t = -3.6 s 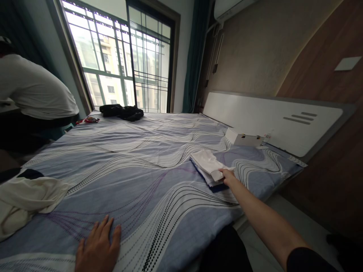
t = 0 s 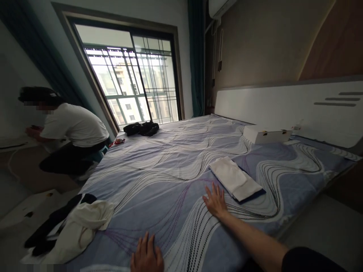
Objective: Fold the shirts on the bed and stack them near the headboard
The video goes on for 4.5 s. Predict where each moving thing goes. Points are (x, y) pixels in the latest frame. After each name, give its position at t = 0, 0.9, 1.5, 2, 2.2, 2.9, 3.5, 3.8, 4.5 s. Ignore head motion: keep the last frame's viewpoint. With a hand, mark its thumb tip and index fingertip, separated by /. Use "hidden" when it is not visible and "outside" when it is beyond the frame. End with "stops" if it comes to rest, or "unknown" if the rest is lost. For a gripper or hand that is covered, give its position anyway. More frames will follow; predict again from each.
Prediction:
white T-shirt with dark print: (79, 229) (79, 229) (71, 237) (128, 233) (131, 239) (181, 235) (190, 242) (192, 267) outside
black and white shirt: (52, 225) (52, 225) (52, 225) (81, 223) (87, 224) (77, 225) (84, 225) stops
left hand: (156, 248)/(155, 233) (164, 255)/(160, 238) (106, 216)/(107, 215) (181, 254)/(186, 250) (180, 261)/(185, 265) (110, 221)/(106, 216) (190, 265)/(184, 253) outside outside
right hand: (205, 195)/(207, 184) (184, 249)/(179, 229) (185, 247)/(179, 228) (187, 254)/(182, 225) (181, 259)/(171, 244) (245, 218)/(241, 212) (207, 241)/(212, 214) (228, 227)/(229, 211) (234, 252)/(233, 257)

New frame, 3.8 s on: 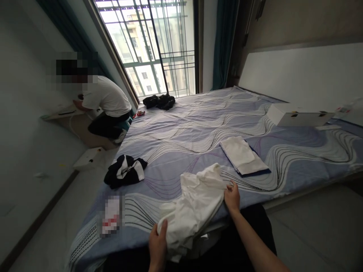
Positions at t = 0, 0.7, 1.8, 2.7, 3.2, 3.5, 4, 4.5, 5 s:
white T-shirt with dark print: (194, 206) (192, 210) (207, 212) (211, 212) (210, 213) (202, 214) (188, 211) (191, 203) (184, 172)
left hand: (168, 220)/(168, 221) (163, 226)/(162, 228) (169, 192)/(172, 195) (173, 195)/(176, 196) (178, 201)/(178, 201) (170, 217)/(171, 217) (142, 192)/(144, 192) (156, 185)/(156, 185) (158, 147)/(154, 145)
right hand: (225, 189)/(229, 179) (225, 203)/(224, 205) (259, 210)/(258, 214) (263, 209)/(261, 213) (250, 214)/(244, 207) (211, 185)/(207, 172) (217, 176)/(215, 176) (217, 171)/(214, 171) (202, 135)/(202, 132)

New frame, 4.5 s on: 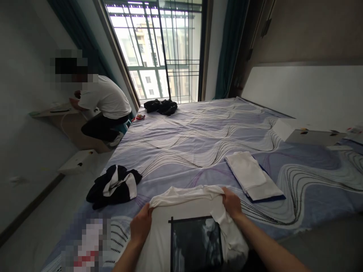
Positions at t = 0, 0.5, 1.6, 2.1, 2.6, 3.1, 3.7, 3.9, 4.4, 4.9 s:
white T-shirt with dark print: (192, 234) (184, 190) (187, 211) (198, 233) (198, 233) (192, 207) (188, 186) (190, 188) (186, 191) (187, 190)
left hand: (151, 208)/(150, 208) (156, 159)/(152, 156) (146, 263)/(144, 261) unknown
right hand: (224, 193)/(220, 192) (206, 149)/(207, 145) (230, 240)/(229, 238) outside (260, 254)/(255, 242) (189, 191)/(188, 179) (176, 155)/(178, 149) (174, 157)/(177, 155) (175, 159)/(175, 159) (174, 159)/(174, 158)

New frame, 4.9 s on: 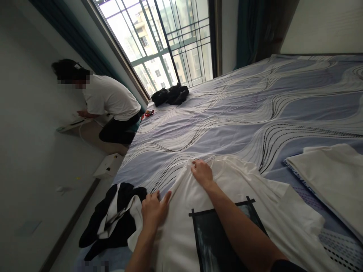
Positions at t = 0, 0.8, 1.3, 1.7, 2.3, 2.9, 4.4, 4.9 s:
white T-shirt with dark print: (220, 223) (214, 203) (213, 205) (210, 208) (223, 219) (222, 223) (224, 238) (218, 212)
left hand: (165, 193)/(159, 193) (186, 166)/(184, 165) (181, 163)/(180, 163) (227, 174)/(233, 173) (245, 192)/(254, 183) (235, 171)/(243, 173) (247, 216)/(247, 192) (236, 195)/(230, 175)
right hand: (192, 167)/(192, 164) (229, 159)/(229, 155) (241, 149)/(242, 148) (232, 151)/(236, 145) (302, 169)/(300, 174) (263, 219)/(257, 201) (280, 245)/(270, 221) (233, 152)/(234, 150)

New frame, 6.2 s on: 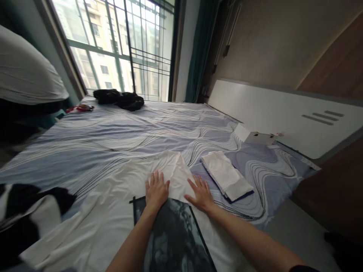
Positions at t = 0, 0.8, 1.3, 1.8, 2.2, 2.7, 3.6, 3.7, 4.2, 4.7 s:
white T-shirt with dark print: (167, 225) (169, 256) (171, 252) (171, 252) (172, 255) (163, 254) (159, 244) (160, 248) (156, 247) (172, 262)
left hand: (167, 183)/(162, 174) (44, 237)/(34, 248) (74, 224)/(37, 220) (98, 258)/(95, 231) (99, 255)/(90, 235) (91, 260)/(93, 238) (91, 267)/(107, 240) (91, 266)/(108, 240) (95, 262)/(109, 244) (93, 260)/(107, 240)

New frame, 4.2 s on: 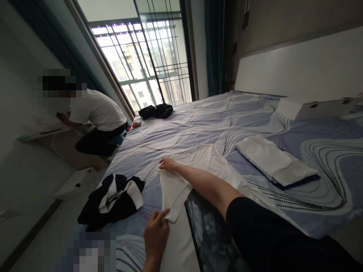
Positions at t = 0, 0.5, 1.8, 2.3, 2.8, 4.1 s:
white T-shirt with dark print: (204, 219) (220, 231) (219, 224) (215, 212) (214, 195) (214, 218)
left hand: (163, 219)/(169, 210) (162, 218)/(168, 207) (195, 183)/(194, 183) (213, 162)/(206, 165) (222, 149)/(217, 148) (173, 173)/(169, 172)
right hand: (162, 167)/(161, 164) (221, 191)/(217, 182) (234, 186)/(227, 181) (248, 185)/(240, 175) (247, 181)/(240, 176) (245, 182)/(240, 181)

